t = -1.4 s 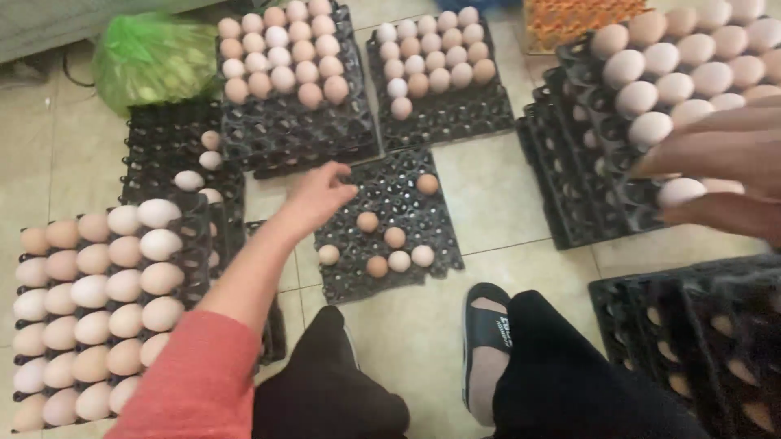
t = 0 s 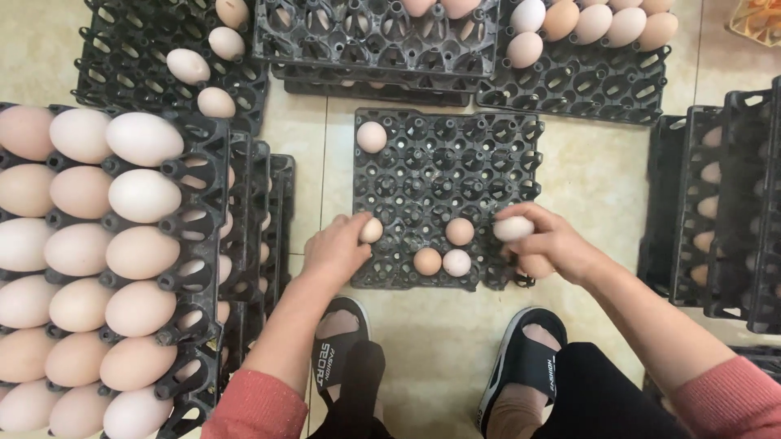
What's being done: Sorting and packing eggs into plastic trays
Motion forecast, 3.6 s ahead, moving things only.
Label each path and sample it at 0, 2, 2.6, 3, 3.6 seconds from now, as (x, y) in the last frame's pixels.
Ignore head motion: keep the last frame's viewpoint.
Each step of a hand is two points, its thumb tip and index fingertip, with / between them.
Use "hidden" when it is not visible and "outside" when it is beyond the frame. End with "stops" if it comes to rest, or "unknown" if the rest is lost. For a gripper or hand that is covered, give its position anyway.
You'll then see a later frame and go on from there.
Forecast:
cream egg: (370, 229) outside outside outside outside
pale egg: (512, 228) outside outside outside outside
brown egg: (535, 262) hidden hidden outside outside
left hand: (365, 247)/(369, 216) outside outside outside outside
right hand: (510, 246)/(498, 214) outside outside outside outside

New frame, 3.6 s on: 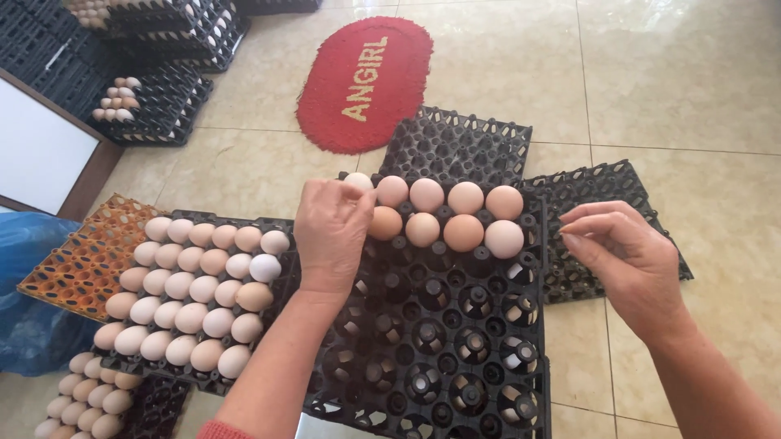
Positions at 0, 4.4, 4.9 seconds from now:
left hand: (374, 194)/(363, 200) outside outside
right hand: (565, 240)/(564, 239) outside/(255, 419) outside

